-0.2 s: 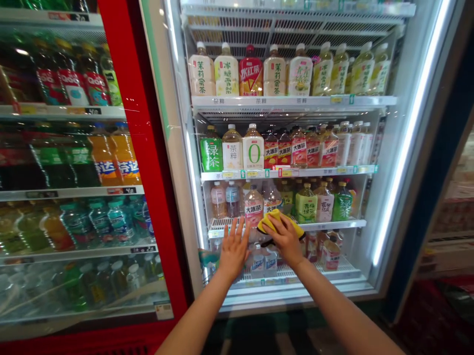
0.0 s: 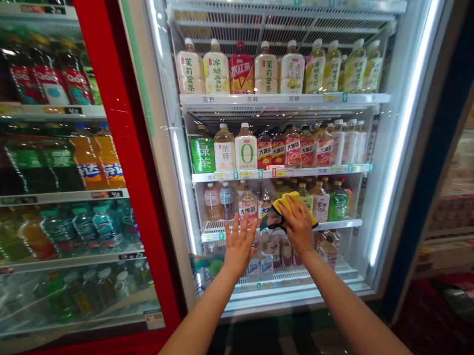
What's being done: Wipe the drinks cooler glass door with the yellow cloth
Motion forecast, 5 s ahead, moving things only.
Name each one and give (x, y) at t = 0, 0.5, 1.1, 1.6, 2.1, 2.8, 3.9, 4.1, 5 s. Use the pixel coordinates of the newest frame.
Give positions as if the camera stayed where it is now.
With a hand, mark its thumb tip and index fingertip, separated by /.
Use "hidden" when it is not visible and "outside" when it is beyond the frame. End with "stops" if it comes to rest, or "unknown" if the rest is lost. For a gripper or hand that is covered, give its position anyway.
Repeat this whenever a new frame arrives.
yellow cloth with black trim: (295, 209) (319, 214) (341, 220) (343, 220) (365, 229) (381, 219) (397, 224) (395, 226) (386, 243)
left hand: (254, 247)/(256, 220) (261, 244)/(257, 218) (286, 253)/(291, 229) (298, 252)/(306, 229) (310, 242)/(326, 222) (325, 236)/(341, 221) (334, 238)/(351, 226) (332, 238)/(351, 227) (336, 244)/(352, 228)
right hand: (288, 220)/(277, 205) (312, 223)/(309, 207) (327, 227)/(337, 212) (333, 227)/(339, 209) (356, 231)/(365, 219) (373, 226)/(370, 209) (390, 223)/(394, 208) (389, 226)/(393, 213) (381, 241)/(388, 234)

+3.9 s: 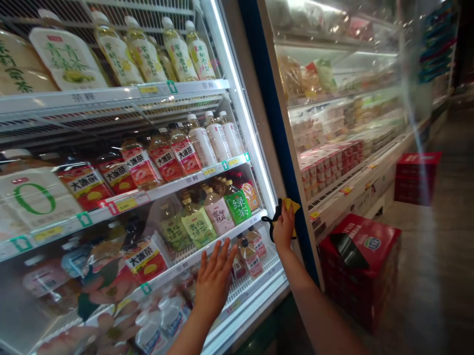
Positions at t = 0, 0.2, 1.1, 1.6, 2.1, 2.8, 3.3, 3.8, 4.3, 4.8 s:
yellow cloth with black trim: (286, 215) (286, 218) (286, 238) (282, 235) (266, 255) (232, 268) (212, 282) (189, 297) (165, 320) (140, 351)
left hand: (226, 270)/(236, 247) (224, 271)/(237, 248) (233, 273)/(236, 251) (227, 294)/(223, 275) (208, 315)/(197, 298) (196, 327)/(177, 313) (184, 340)/(169, 318) (163, 354)/(134, 339) outside outside
right hand: (281, 216)/(280, 200) (282, 219)/(282, 204) (281, 238)/(286, 226) (275, 236)/(276, 221) (260, 259)/(252, 249) (228, 276)/(215, 264) (202, 291)/(191, 278) (186, 309)/(164, 304) (160, 332)/(135, 327) outside

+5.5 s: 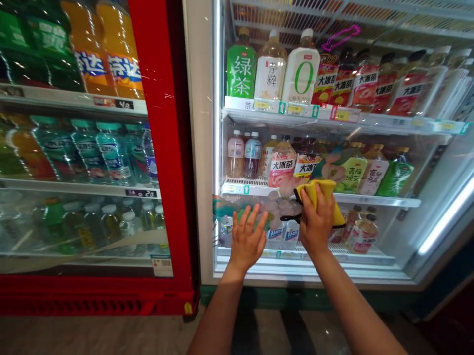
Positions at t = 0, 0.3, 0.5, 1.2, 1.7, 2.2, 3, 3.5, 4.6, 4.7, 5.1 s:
yellow cloth with black trim: (319, 201) (286, 207) (291, 194) (257, 216) (239, 206) (233, 213) (253, 237) (290, 222) (340, 231) (341, 223) (357, 236)
left hand: (262, 230)/(267, 213) (249, 230)/(256, 213) (238, 230)/(244, 212) (223, 238)/(219, 218) (198, 238)/(197, 215) (182, 239)/(184, 215) (219, 239)/(220, 219) (246, 232)/(250, 214) (294, 237)/(306, 221) (296, 237)/(310, 221) (304, 240)/(319, 224)
right hand: (302, 209)/(300, 191) (277, 215)/(264, 203) (278, 204)/(269, 187) (245, 225)/(229, 219) (222, 219)/(208, 212) (217, 227)/(204, 220) (237, 250)/(226, 245) (277, 233)/(265, 224) (329, 237)/(318, 226) (334, 231)/(322, 219) (346, 242)/(339, 225)

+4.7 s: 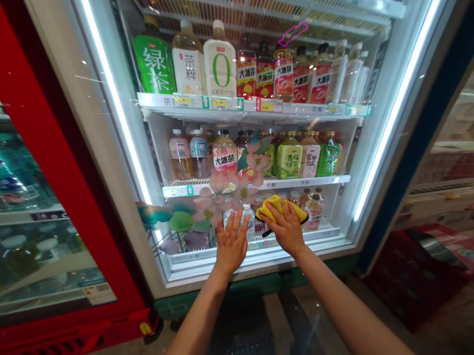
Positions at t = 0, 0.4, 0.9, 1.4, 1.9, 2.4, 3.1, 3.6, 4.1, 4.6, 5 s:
yellow cloth with black trim: (281, 212) (296, 221) (315, 213) (334, 201) (356, 200) (369, 209) (369, 210) (362, 218) (342, 222) (325, 230) (314, 234)
left hand: (243, 234)/(247, 217) (250, 235)/(256, 217) (262, 237)/(271, 220) (281, 235)/(295, 219) (312, 219)/(331, 209) (328, 217)/(349, 207) (335, 227)/(354, 215) (326, 233)/(344, 221) (314, 235)/(331, 221) (290, 242)/(307, 227) (266, 251)/(281, 234)
right hand: (277, 221)/(263, 212) (290, 228)/(279, 214) (309, 223)/(303, 205) (330, 208)/(326, 193) (343, 207)/(344, 190) (356, 210)/(365, 198) (360, 210)/(367, 201) (350, 220)/(361, 210) (331, 227)/(332, 212) (318, 236)/(309, 223) (307, 241)/(300, 226)

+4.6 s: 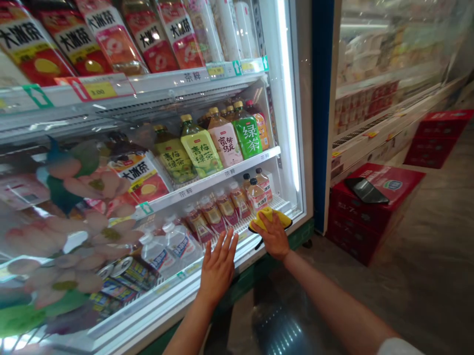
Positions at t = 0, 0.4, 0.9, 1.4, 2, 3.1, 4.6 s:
yellow cloth with black trim: (270, 221) (258, 231) (232, 250) (218, 269) (197, 283) (116, 343) outside
left hand: (229, 257)/(238, 236) (202, 283)/(207, 260) (169, 306)/(167, 291) (148, 329)/(141, 315) (128, 348)/(119, 329) outside outside
right hand: (266, 229)/(251, 222) (256, 240)/(240, 230) (229, 256)/(219, 241) (217, 276)/(205, 263) (197, 290)/(174, 281) outside outside

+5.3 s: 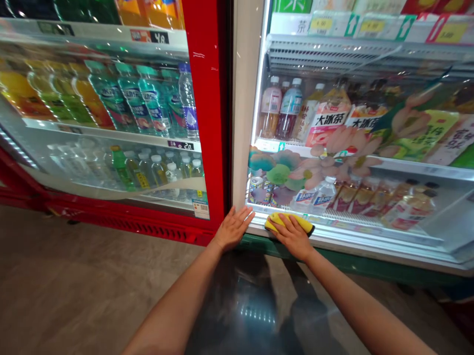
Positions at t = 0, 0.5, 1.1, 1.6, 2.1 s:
yellow cloth with black trim: (289, 224) (311, 234) (351, 222) (374, 228) (385, 239)
left hand: (239, 225)/(255, 215) (267, 228)/(283, 223) (295, 230)/(310, 226) (307, 230)/(325, 227) (322, 234)/(342, 233)
right hand: (275, 233)/(265, 228) (299, 241)/(290, 236) (337, 233)/(325, 227) (363, 236)/(353, 219) (376, 239)/(394, 230)

